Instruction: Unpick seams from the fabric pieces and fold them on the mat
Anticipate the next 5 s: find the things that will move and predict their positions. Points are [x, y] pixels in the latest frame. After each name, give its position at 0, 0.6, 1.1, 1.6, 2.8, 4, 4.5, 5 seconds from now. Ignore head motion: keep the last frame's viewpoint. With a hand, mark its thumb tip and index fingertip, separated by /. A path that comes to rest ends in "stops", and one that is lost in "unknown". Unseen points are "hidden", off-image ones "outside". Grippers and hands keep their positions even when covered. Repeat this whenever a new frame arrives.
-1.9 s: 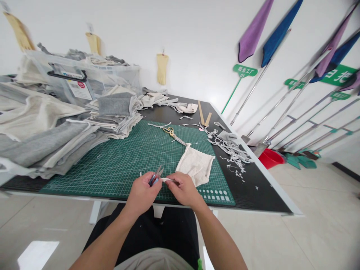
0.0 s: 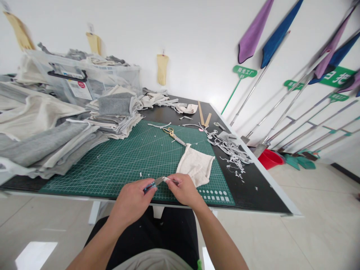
blue thread snips: [153, 184] [153, 184] [153, 185] [151, 183] [153, 185] [120, 158] [119, 161] [116, 166]
left hand: [154, 187]/[155, 186] [153, 187]/[154, 185] [154, 187]/[153, 186] [153, 187]/[152, 185] [154, 187]/[155, 184] [123, 159]/[118, 160] [139, 164]/[142, 155] [181, 176]/[186, 172]
right hand: [167, 180]/[166, 185] [167, 180]/[167, 186] [167, 180]/[167, 186] [168, 180]/[167, 186] [167, 180]/[168, 187] [167, 180]/[162, 182] [170, 178]/[166, 175] [179, 174]/[175, 172]

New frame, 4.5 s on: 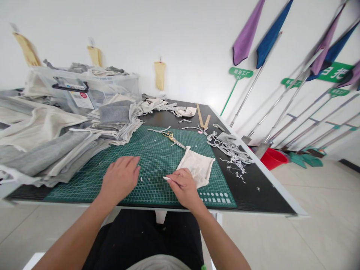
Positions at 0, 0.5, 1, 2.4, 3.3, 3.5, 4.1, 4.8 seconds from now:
cream hemmed fabric piece: [196, 167] [198, 169] [186, 185] [184, 157] [187, 182] [187, 182] [179, 217] [187, 225]
left hand: [139, 169]/[141, 160] [179, 179]/[184, 175] [181, 177]/[180, 177] [152, 140]/[151, 141] [183, 176]/[186, 164] [183, 186]/[188, 163] [180, 199]/[193, 177] [181, 211]/[184, 196]
right hand: [170, 181]/[166, 179] [177, 177]/[173, 176] [194, 164]/[188, 161] [226, 143]/[226, 147] [185, 167]/[188, 180] [182, 172]/[188, 181] [191, 188]/[194, 195] [195, 201]/[204, 205]

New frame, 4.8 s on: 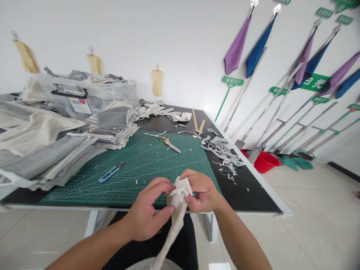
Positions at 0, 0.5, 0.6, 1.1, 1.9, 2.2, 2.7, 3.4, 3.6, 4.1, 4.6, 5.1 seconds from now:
cream hemmed fabric piece: [176, 218] [179, 214] [173, 210] [172, 199] [177, 190] [176, 177] [176, 173] [173, 191] [171, 191] [162, 195] [163, 195] [171, 184]
left hand: [171, 207]/[175, 193] [159, 212]/[158, 214] [155, 201]/[152, 205] [156, 185]/[156, 183] [161, 167]/[163, 168] [165, 157]/[166, 158] [163, 180]/[161, 182] [165, 196]/[161, 196] [162, 174]/[165, 167] [158, 169]/[162, 165] [161, 167]/[160, 166] [160, 209]/[166, 192]
right hand: [184, 196]/[191, 200] [194, 195]/[197, 201] [198, 193]/[201, 200] [201, 183]/[196, 184] [197, 170]/[193, 172] [192, 161]/[192, 163] [192, 184]/[189, 185] [181, 186]/[180, 184] [178, 173]/[178, 162] [176, 169]/[176, 171] [180, 170]/[181, 170] [184, 164]/[185, 165]

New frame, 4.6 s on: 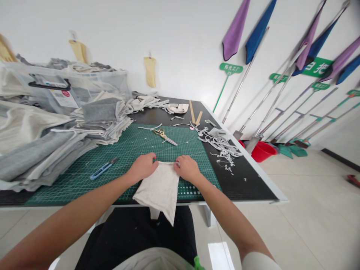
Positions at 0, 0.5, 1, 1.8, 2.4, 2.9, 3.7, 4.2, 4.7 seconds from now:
cream hemmed fabric piece: [159, 189] [167, 178] [168, 182] [164, 185] [165, 167] [157, 180] [151, 166] [149, 158] [149, 158]
left hand: [156, 161]/[155, 160] [155, 204]/[161, 187] [158, 204]/[162, 195] [152, 200]/[159, 196] [158, 171]/[162, 167] [142, 200]/[148, 198] [138, 165]/[136, 160] [137, 153]/[135, 152] [142, 152]/[133, 157]
right hand: [176, 164]/[178, 164] [180, 157]/[181, 158] [160, 184]/[157, 173] [170, 170]/[167, 166] [165, 183]/[168, 176] [177, 201]/[171, 197] [165, 154]/[167, 159] [161, 145]/[164, 145] [154, 167]/[154, 158]

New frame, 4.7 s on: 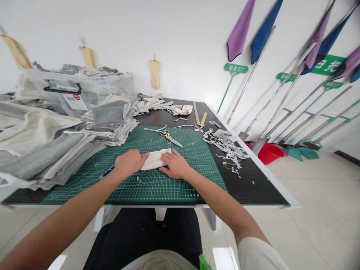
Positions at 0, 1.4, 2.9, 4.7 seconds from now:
cream hemmed fabric piece: [156, 160] hidden [50, 146] [53, 147]
right hand: [160, 169]/[160, 159] [164, 167]/[163, 156] [161, 171]/[163, 167] [161, 171]/[162, 166]

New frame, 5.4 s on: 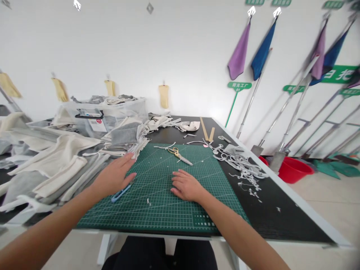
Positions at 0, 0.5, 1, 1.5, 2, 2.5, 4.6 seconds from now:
left hand: [135, 174]/[137, 161] [178, 178]/[183, 171] [189, 176]/[190, 167] stops
right hand: [173, 191]/[173, 186] [179, 184]/[182, 182] [191, 144]/[193, 149] [188, 143]/[189, 146] [193, 141]/[193, 140] [194, 140]/[194, 139] [192, 132]/[192, 132]

